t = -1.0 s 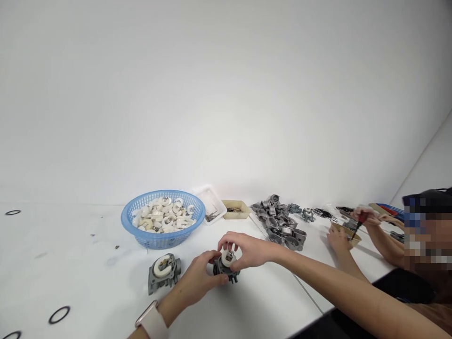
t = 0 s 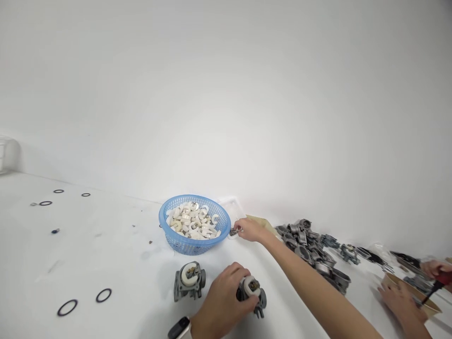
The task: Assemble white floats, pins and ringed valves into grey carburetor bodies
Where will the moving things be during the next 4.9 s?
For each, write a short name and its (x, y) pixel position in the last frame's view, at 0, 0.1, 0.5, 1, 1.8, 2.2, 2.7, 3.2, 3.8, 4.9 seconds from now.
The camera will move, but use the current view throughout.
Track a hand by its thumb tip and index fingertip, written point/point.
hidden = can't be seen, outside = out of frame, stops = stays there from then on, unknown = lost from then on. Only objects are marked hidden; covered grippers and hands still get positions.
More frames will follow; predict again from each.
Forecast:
grey carburetor body with white float: (251, 294) (252, 294) (254, 298) (251, 296) (243, 294) (245, 294) (247, 295) (246, 298) (248, 298) (258, 283)
left hand: (252, 296)/(254, 286) (252, 296)/(254, 290) (251, 305)/(257, 292) (253, 301)/(257, 284) (258, 293)/(251, 279) (264, 292)/(257, 278) (263, 294)/(259, 283) (258, 298)/(259, 282) (259, 298)/(261, 284) unknown
right hand: (234, 234)/(234, 229) (229, 232)/(229, 227) (225, 230)/(226, 226) (234, 224)/(235, 223) (262, 275)/(262, 271) (262, 272)/(261, 276) (267, 289)/(261, 279) (266, 289)/(262, 282) (266, 291)/(264, 286) (273, 303)/(262, 263)

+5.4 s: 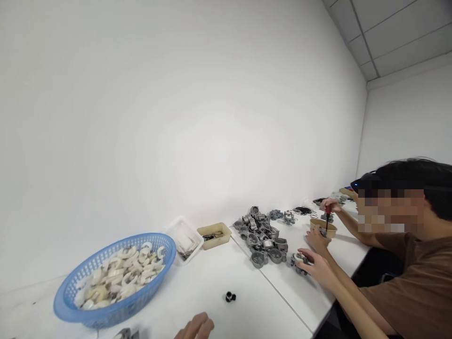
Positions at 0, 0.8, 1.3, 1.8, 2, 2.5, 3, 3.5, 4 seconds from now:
grey carburetor body with white float: (301, 262) (298, 253) stops
grey carburetor body with white float: (127, 335) (127, 335) outside (179, 332) (176, 336) (176, 338) stops
right hand: (296, 257)/(297, 253) (247, 245)/(245, 237) (182, 314)/(171, 312) (197, 314)/(178, 311) (195, 324)/(174, 317) (192, 328)/(173, 311) (193, 328)/(173, 318) stops

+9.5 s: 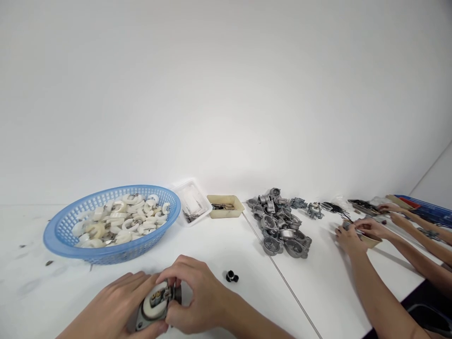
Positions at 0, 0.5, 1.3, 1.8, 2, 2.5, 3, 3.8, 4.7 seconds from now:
left hand: (165, 313)/(164, 296) (164, 318)/(166, 295) (155, 312)/(164, 293) (154, 311)/(167, 291) (155, 310)/(166, 290) (156, 305)/(166, 288) (158, 305)/(165, 286) (157, 308)/(162, 292) (157, 309)/(166, 291)
right hand: (170, 313)/(154, 286) (175, 309)/(155, 287) (177, 305)/(156, 292) (178, 308)/(156, 293) (178, 309)/(156, 292) (177, 308)/(155, 291) (177, 309)/(153, 287) (179, 306)/(156, 286) (181, 305)/(157, 288)

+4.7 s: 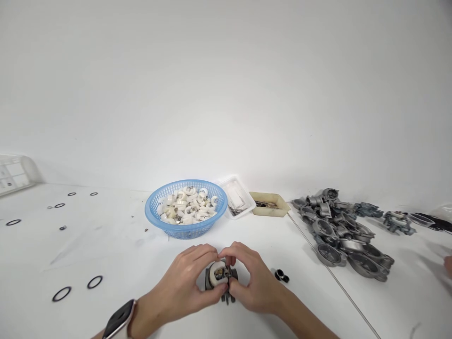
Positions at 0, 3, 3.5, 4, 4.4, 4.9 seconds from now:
grey carburetor body: hidden (99, 234) (105, 235) (216, 249) (248, 244) (239, 270)
left hand: (218, 280)/(225, 267) (101, 239)/(98, 213) (98, 245)/(104, 220) (223, 252)/(209, 224) (246, 253)/(233, 222) (187, 202)/(186, 199)

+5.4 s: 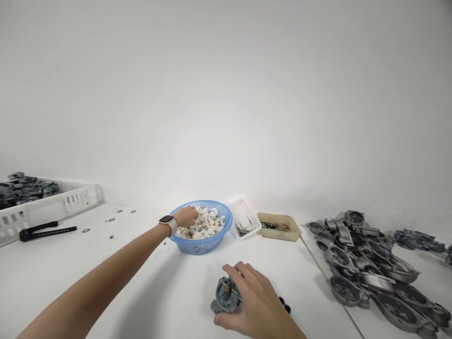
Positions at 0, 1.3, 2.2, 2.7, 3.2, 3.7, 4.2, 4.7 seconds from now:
grey carburetor body: (228, 297) (228, 297) (225, 298) (233, 297) (238, 292) (223, 299) (227, 297) (228, 297)
small metal pin: hidden hidden hidden hidden hidden (248, 274) (238, 279) (238, 282)
left hand: (204, 214)/(203, 208) (214, 285)/(228, 298) (219, 317)/(224, 286) (232, 319)/(235, 287) (235, 304)/(238, 286) (224, 309)/(228, 287) (227, 305)/(230, 289) (227, 303)/(230, 289)
right hand: (220, 324)/(222, 270) (235, 312)/(229, 277) (250, 260)/(250, 255) (237, 231)/(239, 230) (237, 226)/(240, 225) (249, 267)/(240, 257) (243, 279)/(235, 266) (237, 276)/(233, 262)

